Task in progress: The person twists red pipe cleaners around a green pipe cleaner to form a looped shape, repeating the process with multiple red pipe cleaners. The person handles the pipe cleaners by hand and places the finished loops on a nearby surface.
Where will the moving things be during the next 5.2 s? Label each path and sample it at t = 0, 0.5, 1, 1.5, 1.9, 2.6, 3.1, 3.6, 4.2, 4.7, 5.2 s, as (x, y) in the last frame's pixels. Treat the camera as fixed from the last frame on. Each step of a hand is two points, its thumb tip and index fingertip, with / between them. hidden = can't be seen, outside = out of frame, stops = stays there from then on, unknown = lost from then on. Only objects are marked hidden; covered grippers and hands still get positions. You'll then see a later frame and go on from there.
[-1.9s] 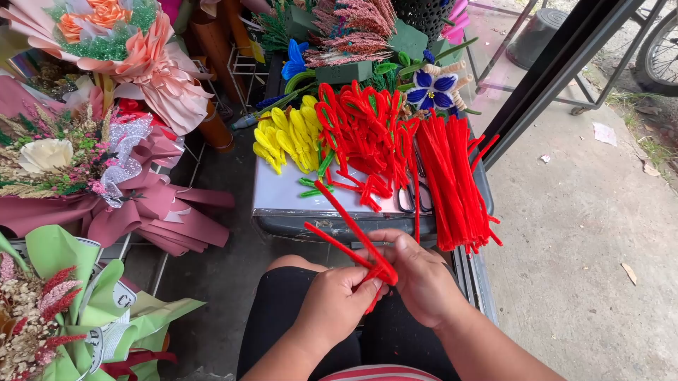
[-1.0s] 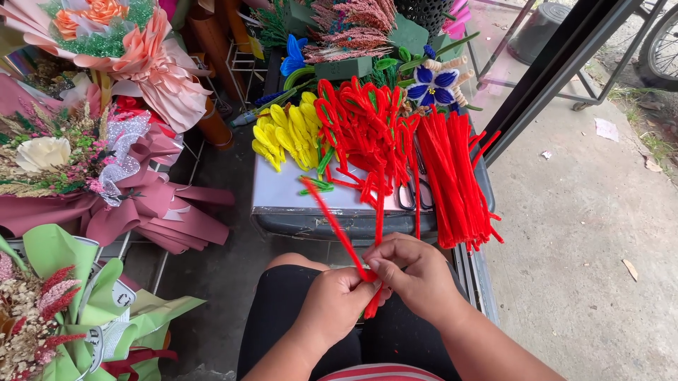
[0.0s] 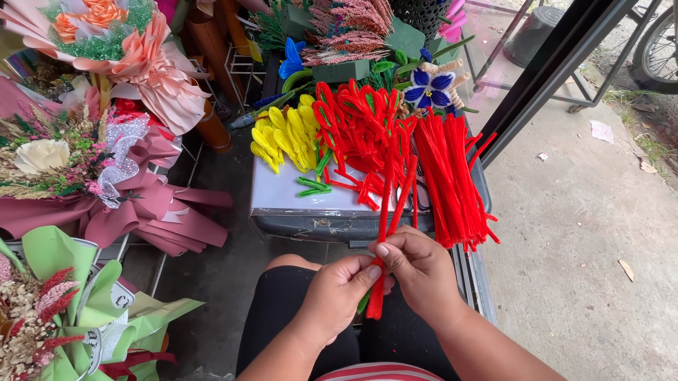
red pipe cleaner loop with green center: (377, 275) (368, 279) (371, 288) (371, 266) (370, 291) (371, 267) (359, 263) (354, 258) (357, 262) (361, 260) (362, 256)
left hand: (380, 265)/(389, 282) (367, 263)/(380, 278) (375, 281)/(385, 299) (368, 271)/(362, 277) (373, 279)/(382, 300) (372, 266)/(365, 279) (354, 252)/(358, 249) (350, 247)/(354, 243) (353, 247)/(357, 243) (354, 247)/(357, 244) (342, 248)/(346, 238)
right hand: (380, 246)/(373, 250) (392, 263)/(383, 251) (387, 280)/(365, 265) (375, 257)/(377, 257) (396, 267)/(385, 246) (377, 261)/(375, 251) (367, 258)/(366, 267) (353, 262)/(338, 262) (351, 272)/(354, 287) (358, 268)/(346, 278) (362, 269)/(352, 278)

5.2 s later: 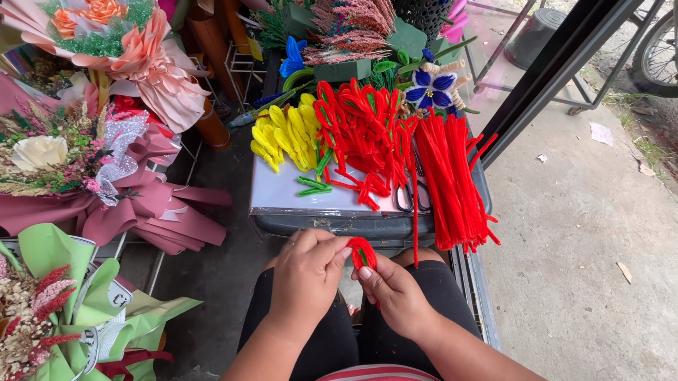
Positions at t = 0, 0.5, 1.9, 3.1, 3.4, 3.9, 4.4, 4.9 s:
red pipe cleaner loop with green center: (362, 256) (363, 259) (356, 254) (349, 249) (348, 245) (353, 246) (362, 235) (375, 238)
left hand: (342, 247)/(347, 237) (358, 259)/(358, 255) (363, 255)/(363, 260) (357, 245)/(359, 246) (364, 248)/(366, 244) (372, 253)/(373, 250) (373, 252)/(383, 247) (369, 256)/(376, 265)
right hand: (363, 269)/(353, 278) (358, 273)/(348, 278) (363, 270)/(358, 284) (364, 276)/(376, 260) (373, 267)/(376, 260) (376, 264)/(381, 260) (373, 262)/(385, 261) (381, 244)/(381, 233)

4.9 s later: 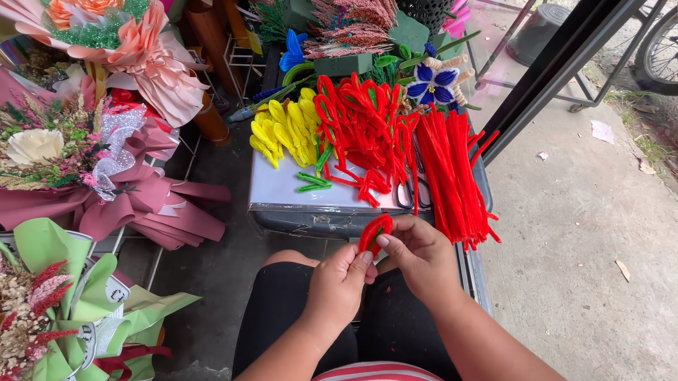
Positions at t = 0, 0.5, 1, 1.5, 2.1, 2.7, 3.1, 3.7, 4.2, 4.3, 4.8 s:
red pipe cleaner loop with green center: (374, 235) (376, 236) (377, 236) (375, 235) (380, 246) (355, 230) (355, 232) (353, 246) (366, 263) (366, 264) (359, 250)
left hand: (368, 254)/(375, 263) (361, 249)/(370, 254) (361, 248)/(369, 259) (364, 249)/(371, 263) (378, 265)/(387, 270) (361, 244)/(368, 232) (363, 245)/(374, 244) (322, 235)/(326, 213) (360, 265)/(362, 268) (360, 268)/(361, 270) (353, 257)/(358, 262)
right hand: (380, 242)/(380, 231) (385, 240)/(394, 241) (384, 233)/(388, 235) (385, 232)/(389, 222) (380, 233)/(378, 226) (376, 248)/(362, 242) (365, 254)/(358, 261) (381, 254)/(383, 260) (372, 264)/(377, 265) (373, 265)/(376, 265) (403, 220)/(404, 190)

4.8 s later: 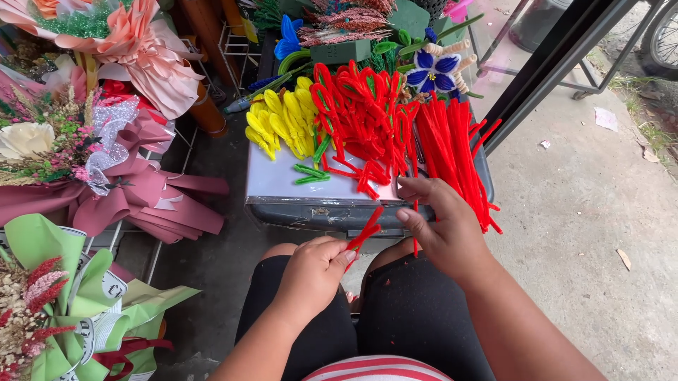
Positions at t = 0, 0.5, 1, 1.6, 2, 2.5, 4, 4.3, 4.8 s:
red pipe cleaner loop with green center: (356, 243) (354, 270) (370, 262) (360, 265) (355, 252) (366, 263) (353, 295) (364, 286) (373, 265)
left hand: (350, 251)/(355, 255) (363, 253)/(374, 264) (371, 275)/(365, 283) (363, 259)/(371, 271) (354, 252)/(352, 252) (351, 265)/(352, 278) (374, 277)/(385, 282) (378, 273)/(383, 285) (376, 269)/(373, 280)
right hand: (400, 212)/(402, 181) (373, 247)/(375, 240) (377, 258)/(373, 255) (369, 253)/(363, 261) (371, 267)/(367, 264) (370, 256)/(373, 256) (378, 280)/(367, 268) (381, 272)/(377, 264) (379, 267)/(383, 262)

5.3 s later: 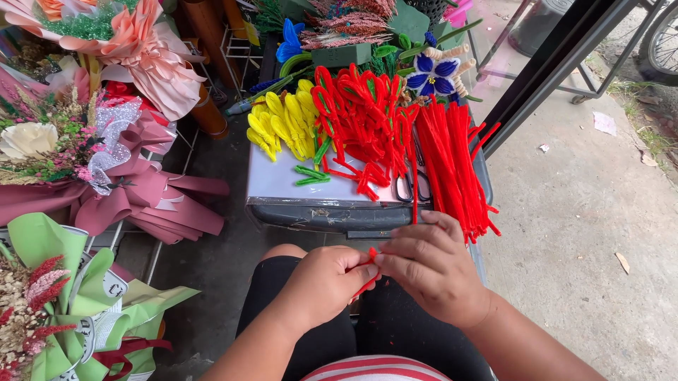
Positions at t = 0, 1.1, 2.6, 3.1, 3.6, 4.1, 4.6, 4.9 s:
red pipe cleaner loop with green center: (368, 277) (362, 302) (366, 262) (337, 244) (348, 158) (359, 78) stops
left hand: (376, 267)/(372, 288) (381, 286)/(382, 305) (360, 275)/(367, 284) (346, 259)/(355, 254) (331, 280)/(334, 269) (336, 284)/(341, 274) (337, 287)/(341, 279) (337, 287)/(341, 280)
right hand: (383, 268)/(375, 259) (389, 284)/(385, 273) (371, 265)/(370, 261) (359, 276)/(354, 278) (385, 178)/(385, 194) (366, 185)/(363, 167) (376, 200)/(374, 188) (382, 213)/(383, 196)

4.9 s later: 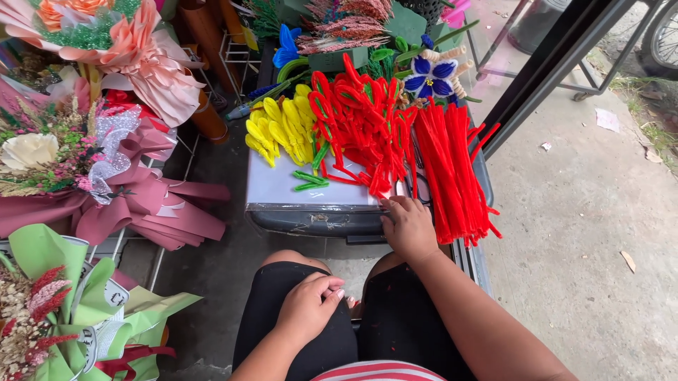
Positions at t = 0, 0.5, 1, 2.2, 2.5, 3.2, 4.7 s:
folded green pipe cleaner: (309, 178) (309, 178) (309, 178) (309, 178) (315, 181) (333, 264) (329, 275)
left hand: (338, 292)/(342, 284) (438, 379)/(451, 367) unknown
right hand: (383, 216)/(384, 199) (375, 234)/(377, 210) (374, 233)/(378, 211) (329, 212)/(326, 190) (323, 205)/(326, 191) (348, 260)/(342, 259) (382, 203)/(386, 196)

